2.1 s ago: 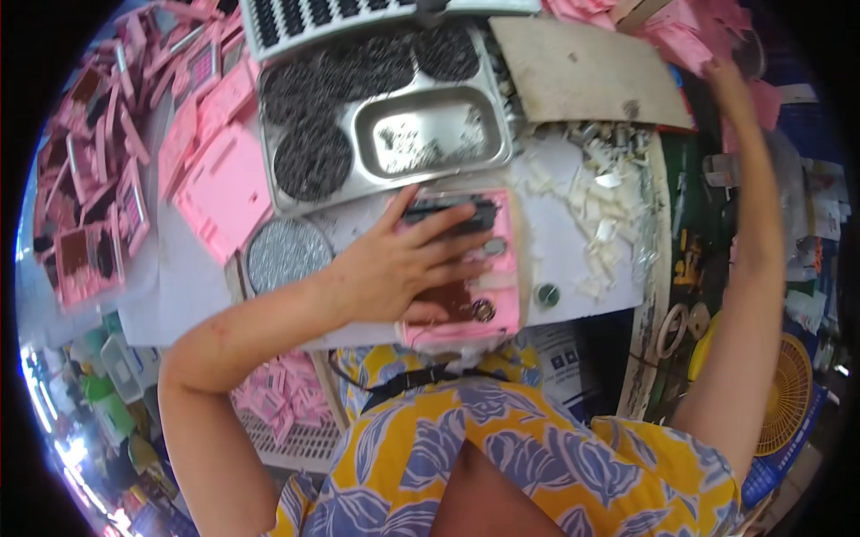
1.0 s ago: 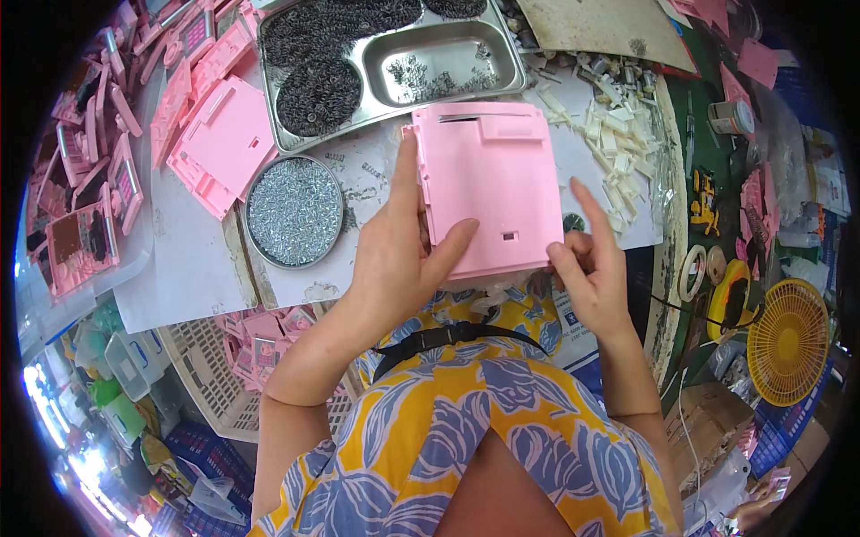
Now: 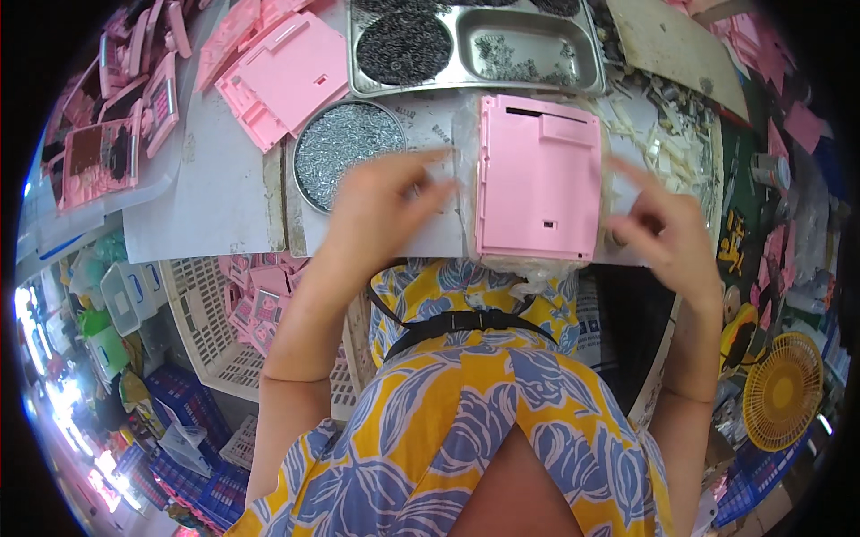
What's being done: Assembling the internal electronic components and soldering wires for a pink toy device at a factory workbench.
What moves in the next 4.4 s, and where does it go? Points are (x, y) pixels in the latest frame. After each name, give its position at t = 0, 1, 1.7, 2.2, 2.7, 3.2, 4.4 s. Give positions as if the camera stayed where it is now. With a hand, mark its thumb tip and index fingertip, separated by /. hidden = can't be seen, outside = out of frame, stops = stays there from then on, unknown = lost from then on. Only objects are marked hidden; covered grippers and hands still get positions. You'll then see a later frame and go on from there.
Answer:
gray electric screwdriver: hidden (743, 224) (743, 237) (742, 325) (764, 326) (772, 294) (773, 209)
left hand: (442, 180)/(431, 139) (523, 227)/(517, 219) (374, 142)/(359, 144) (440, 166)/(440, 159) (574, 264)/(583, 254) (577, 230)/(572, 222) (512, 168)/(507, 150)
right hand: (623, 211)/(622, 161) (692, 264)/(708, 170) (690, 245)/(699, 182) (655, 301)/(681, 272) (696, 335)/(717, 298) (718, 285)/(733, 244) (735, 186)/(741, 137)

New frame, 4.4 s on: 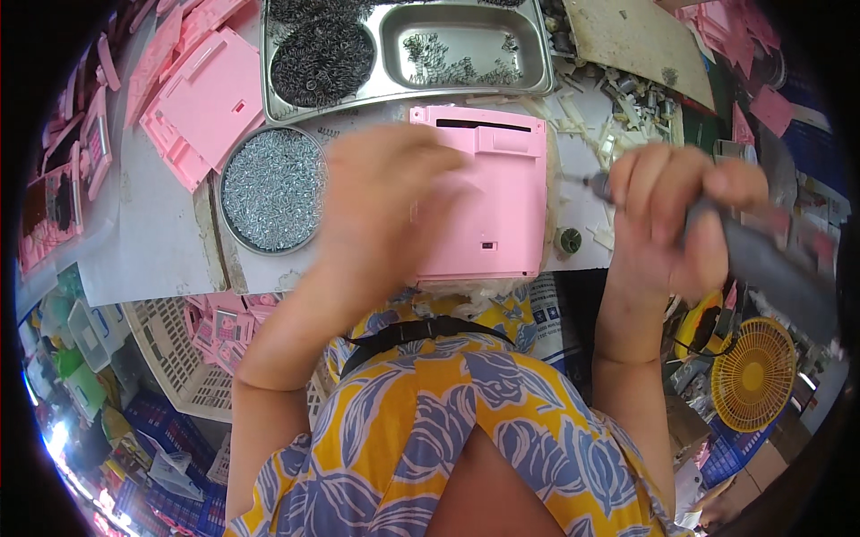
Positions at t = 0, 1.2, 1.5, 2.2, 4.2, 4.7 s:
gray electric screwdriver: (739, 248) (650, 258) (594, 84) (599, 78) (518, 225) (514, 143)
left hand: (439, 191)/(431, 174) (449, 232)/(440, 222) (316, 188)/(304, 175) (302, 181)/(282, 184) (421, 211)/(406, 201) (305, 179)/(293, 184)
right hand: (695, 220)/(708, 160) (573, 331)/(591, 209) (542, 98)/(496, 24) (553, 76)/(498, 7) (483, 271)/(425, 144) (385, 170)/(399, 129)

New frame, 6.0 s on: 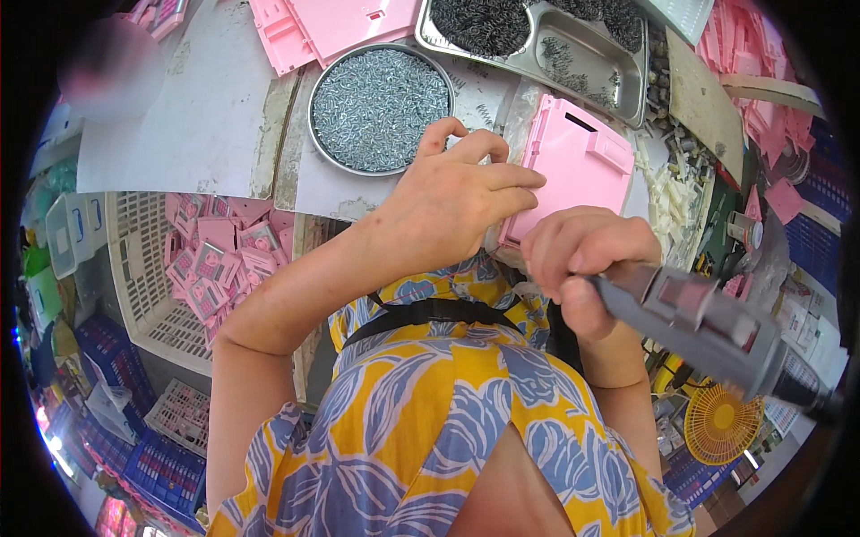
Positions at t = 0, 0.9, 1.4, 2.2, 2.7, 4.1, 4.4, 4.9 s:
pink plastic back cover: (572, 172) (302, 273) hidden hidden hidden hidden hidden hidden
gray electric screwdriver: (685, 320) (785, 263) (784, 199) hidden hidden hidden hidden (757, 79)
pink toy housing with gray mechanism: hidden hidden hidden (576, 137) (555, 188) (566, 184) (571, 184) (579, 185)
left hand: (489, 206)/(525, 200) (281, 250)/(271, 185) (192, 11)/(168, 13) (459, 114)/(483, 100) (509, 261)/(526, 159) (456, 266)/(459, 263) (449, 273)/(470, 259) (493, 252)/(503, 237)
right hand: (549, 292)/(577, 261) (801, 276)/(801, 230) (753, 203)/(758, 136) (664, 180)/(592, 119) (589, 194)/(596, 219) (510, 253)/(520, 237) (499, 249)/(516, 239) (707, 74)/(711, 73)

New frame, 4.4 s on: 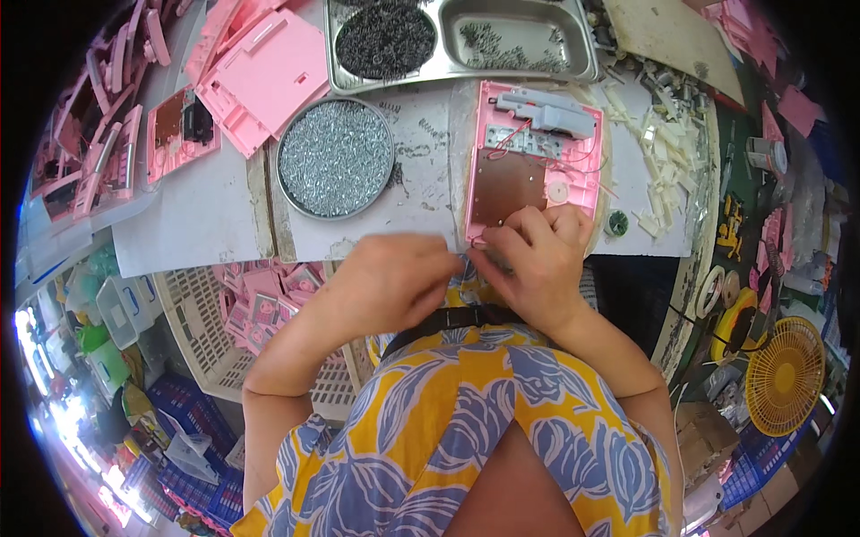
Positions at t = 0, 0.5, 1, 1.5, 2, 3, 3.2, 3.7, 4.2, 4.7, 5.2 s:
small round black speaker: hidden hidden hidden (604, 201) (556, 225) stops
white plastic latch: hidden hidden hidden hidden hidden (675, 188) (675, 191) (585, 237) (680, 256) (593, 207) (584, 196)
small metal coil spring: hidden hidden hidden hidden hidden hidden hidden (551, 221) (664, 248) (560, 196) (552, 192)
left hand: (440, 289)/(453, 271) (475, 259)/(479, 242) (478, 265)/(481, 249) (470, 260)/(473, 245) (473, 259)/(476, 245) (537, 52)/(538, 42) (524, 33)/(525, 20) (532, 208)/(530, 197) (564, 218)/(563, 203) (522, 222)/(532, 211) (522, 231)/(529, 219)
right hand: (482, 254)/(494, 240) outside unknown

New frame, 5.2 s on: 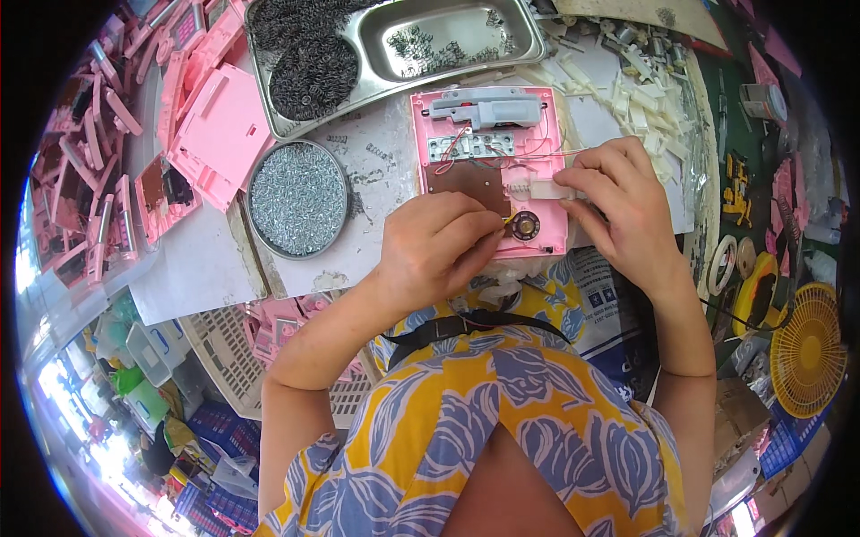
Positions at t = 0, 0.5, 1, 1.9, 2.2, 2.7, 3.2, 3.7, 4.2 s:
white plastic latch: (551, 189) (533, 190) stops
small metal solenoid: hidden hidden (650, 60) (616, 170) (668, 162) (649, 205) (619, 217) (577, 235) (564, 243)
left hand: (493, 236)/(495, 224) (502, 240)/(509, 222) (500, 240)/(510, 218) (608, 181)/(613, 151) outside outside (530, 28)/(531, 24) (531, 252)/(542, 221) (533, 256)/(534, 216)
right hand: (573, 201)/(568, 178) (549, 202)/(546, 183) (628, 52)/(651, 53) (619, 187)/(625, 173) (680, 182)/(681, 179) (644, 227)/(644, 182) (605, 225)/(598, 187) (575, 256)/(565, 194) (553, 258)/(564, 197)

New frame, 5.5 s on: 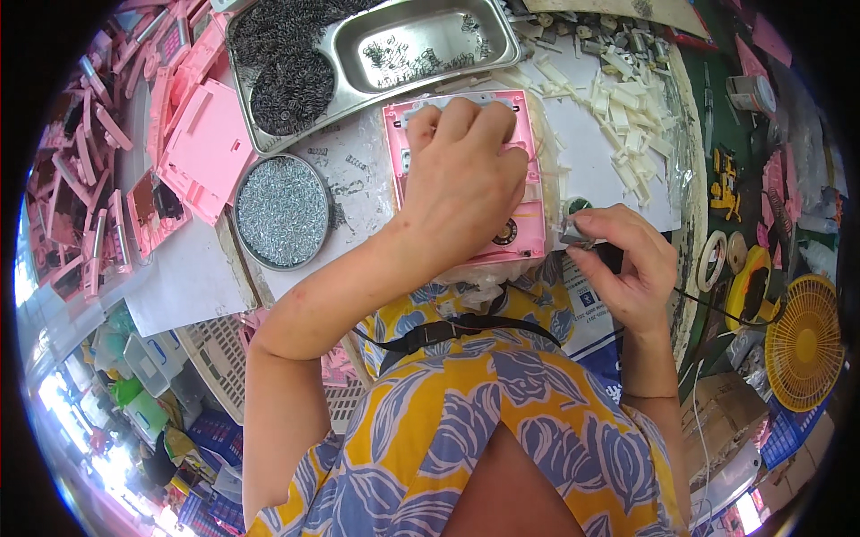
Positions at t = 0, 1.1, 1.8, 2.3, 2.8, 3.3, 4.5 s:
small metal solenoid: (578, 235) (515, 151) stops
left hand: (514, 177)/(516, 155) (460, 161)/(452, 146) (476, 179)/(477, 163) (447, 185)/(434, 150) (503, 178)/(503, 172) (491, 177)/(489, 169) (508, 167)/(504, 155)
right hand: (572, 248)/(583, 220) (532, 159)/(531, 136) (509, 167)/(508, 157) (535, 188)/(528, 176) (587, 194)/(584, 180) (773, 244)/(764, 248) (616, 233)/(630, 217)

